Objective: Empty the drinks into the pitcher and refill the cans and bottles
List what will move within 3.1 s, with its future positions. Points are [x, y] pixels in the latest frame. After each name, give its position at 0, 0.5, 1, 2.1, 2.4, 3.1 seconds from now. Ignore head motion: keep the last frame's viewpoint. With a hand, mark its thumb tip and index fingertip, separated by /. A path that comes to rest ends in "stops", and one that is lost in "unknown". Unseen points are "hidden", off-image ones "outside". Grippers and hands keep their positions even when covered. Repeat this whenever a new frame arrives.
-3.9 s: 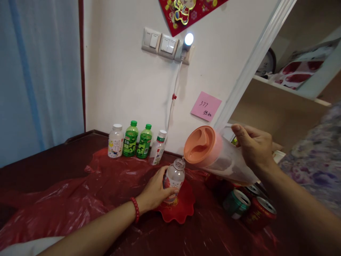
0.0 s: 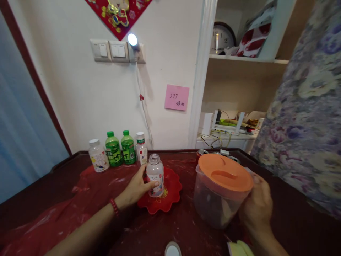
clear pitcher with orange lid: [221, 192] [194, 187] stops
white bottle cap: [173, 250] [173, 250] [170, 208] [163, 160] stops
left hand: [159, 181]/[154, 165] [159, 183]/[154, 166] [157, 187]/[153, 168] [157, 190]/[154, 170] stops

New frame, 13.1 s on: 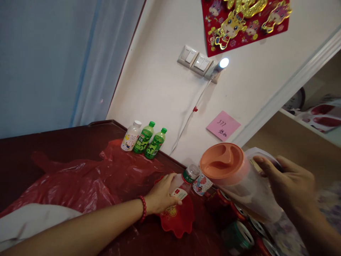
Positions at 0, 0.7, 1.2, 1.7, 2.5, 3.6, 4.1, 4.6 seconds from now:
right hand: [257, 157]/[267, 172] [255, 155]/[267, 172] [257, 155]/[272, 173] [259, 156]/[274, 172] [262, 155]/[276, 171] [263, 154]/[279, 171] stops

